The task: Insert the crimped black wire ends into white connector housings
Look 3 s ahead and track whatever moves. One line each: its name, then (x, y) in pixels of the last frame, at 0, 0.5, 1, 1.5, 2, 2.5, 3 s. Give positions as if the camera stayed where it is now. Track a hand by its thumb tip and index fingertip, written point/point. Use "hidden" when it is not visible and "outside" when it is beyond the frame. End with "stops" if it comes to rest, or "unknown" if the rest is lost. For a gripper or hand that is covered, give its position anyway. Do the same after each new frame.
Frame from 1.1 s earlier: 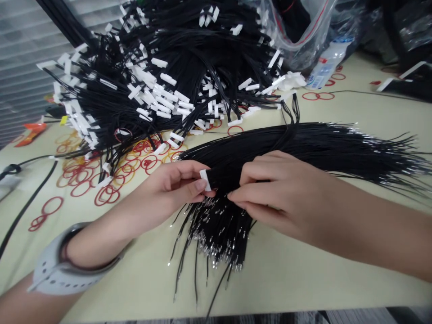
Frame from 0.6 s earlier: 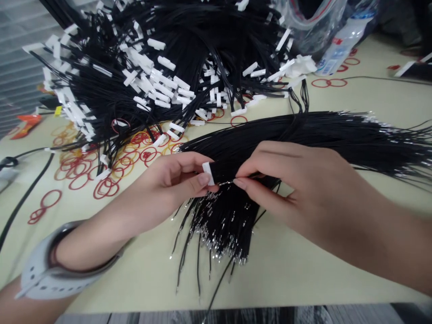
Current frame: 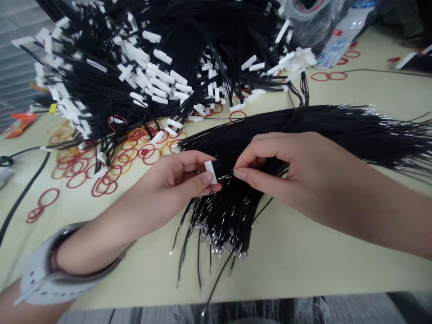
white connector housing with black wires: (211, 172) (210, 171) (211, 172) (211, 172) (212, 172) (211, 168) (199, 117)
single crimped black wire: (233, 176) (232, 173) (230, 174) (228, 177) (225, 177) (220, 177) hidden
left hand: (215, 173)/(223, 165) (213, 172)/(222, 166) (215, 174)/(222, 169) (216, 176)/(223, 169) (221, 175)/(225, 167) (220, 171)/(223, 165) (236, 134)/(218, 131)
right hand: (244, 170)/(243, 181) (241, 168)/(244, 180) (238, 169)/(242, 182) (237, 171)/(242, 185) (232, 172)/(235, 185) (230, 172)/(227, 183) (223, 129)/(232, 135)

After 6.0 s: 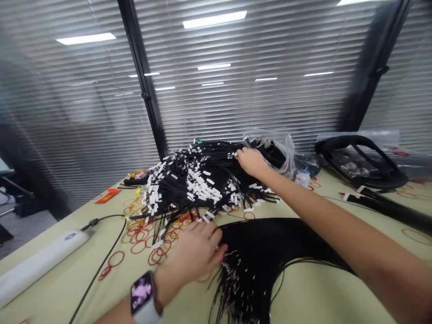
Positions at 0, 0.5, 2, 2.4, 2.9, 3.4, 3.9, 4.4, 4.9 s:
white connector housing with black wires: hidden hidden (209, 216) (208, 215) (216, 225) (213, 224) (216, 226) (218, 228) (222, 235)
bundle of crimped black wires: (283, 242) (283, 242) (275, 246) (281, 247) stops
red rubber band: hidden hidden hidden (216, 241) (216, 241) (224, 261) (213, 270) (203, 279) (203, 279)
left hand: (225, 244)/(222, 241) (204, 208)/(192, 189) (216, 222)/(215, 227) (215, 220)/(214, 223) (223, 232)/(219, 235) (219, 231)/(213, 235) (217, 232)/(216, 236) (224, 235)/(223, 236) (227, 245)/(226, 240)
right hand: (236, 161)/(238, 154) (250, 171)/(257, 173) (229, 248)/(227, 243) (246, 267)/(243, 236) (264, 282)/(260, 251) (230, 249)/(229, 261) (221, 235)/(205, 236) (247, 249)/(246, 259) (239, 234)/(243, 242)

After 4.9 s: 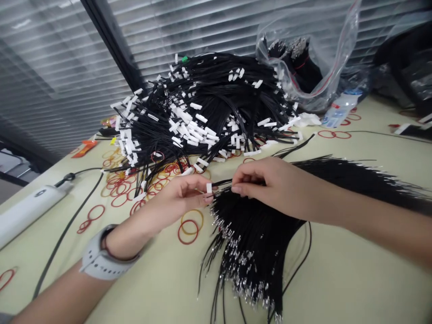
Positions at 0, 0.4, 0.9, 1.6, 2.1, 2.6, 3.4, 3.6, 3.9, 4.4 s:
white connector housing with black wires: (209, 188) (206, 187) (207, 186) (209, 187) (209, 187) (211, 190) (216, 196) stops
single crimped black wire: (232, 187) (232, 183) (235, 182) (236, 180) (236, 185) (234, 187) (230, 192) stops
left hand: (216, 200)/(215, 194) (213, 194)/(211, 194) (212, 193)/(210, 191) (214, 196)/(211, 192) (216, 194)/(214, 192) (218, 198)/(216, 195) (222, 203)/(223, 204) (220, 203)/(222, 201) stops
right hand: (233, 186)/(239, 195) (235, 181)/(243, 190) (241, 182)/(255, 194) (242, 180)/(263, 194) (243, 185)/(255, 197) (239, 187)/(249, 200) (238, 192)/(240, 203) (238, 192)/(241, 204) (241, 191)/(247, 203) (239, 191)/(246, 201)

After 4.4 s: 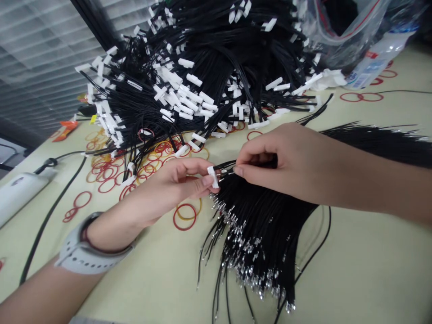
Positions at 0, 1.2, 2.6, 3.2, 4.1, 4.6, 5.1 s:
left hand: (217, 179)/(219, 182) (219, 183)/(226, 185) (219, 180)/(225, 177) (219, 180)/(225, 178) (219, 184)/(227, 185) stops
right hand: (242, 169)/(251, 182) (239, 169)/(243, 180) (244, 171)/(247, 185) (248, 170)/(252, 184) (246, 167)/(249, 181) (244, 169)/(250, 181) (249, 170)/(258, 183)

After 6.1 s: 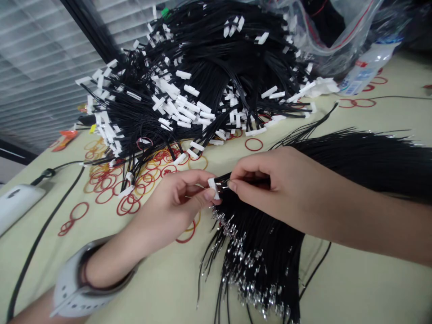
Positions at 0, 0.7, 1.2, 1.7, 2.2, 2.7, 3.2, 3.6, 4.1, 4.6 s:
white connector housing with black wires: (214, 188) (216, 193) (213, 186) (213, 188) (215, 190) (216, 190) (217, 192) (218, 194) (224, 201) (222, 209)
single crimped black wire: (228, 186) (224, 189) (225, 185) (227, 187) (228, 188) (229, 188) (230, 189) (229, 193) (230, 195) (230, 204)
left hand: (221, 191)/(224, 191) (222, 199)/(228, 204) (220, 188)/(220, 190) (220, 193)/(223, 191) (221, 194)/(227, 196) (220, 192)/(225, 192) (224, 196)/(227, 197) (226, 199)/(228, 203) (233, 205)/(233, 212) (229, 213)/(229, 211)
right hand: (235, 185)/(240, 199) (233, 187)/(236, 201) (230, 183)/(224, 193) (232, 183)/(221, 166) (235, 186)/(226, 167) (230, 186)/(229, 165) (235, 190)/(228, 166) (236, 190)/(228, 168) (237, 189)/(231, 176) (239, 201)/(234, 202)

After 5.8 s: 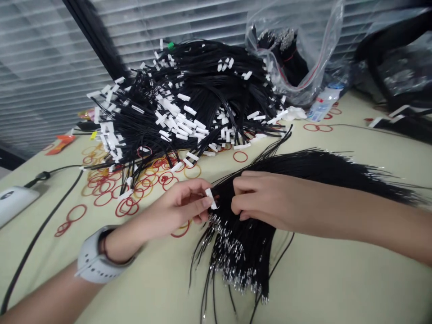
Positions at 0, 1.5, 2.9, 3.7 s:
white connector housing with black wires: (211, 199) (208, 195) (213, 202) (217, 207)
single crimped black wire: hidden (232, 199) (225, 201) (223, 208)
left hand: (214, 199)/(215, 202) (212, 196)/(214, 198) (217, 206)/(220, 208) (217, 211)/(217, 215)
right hand: (243, 211)/(246, 219) (240, 199)/(238, 206) (231, 199)/(231, 206) (234, 205)/(228, 217)

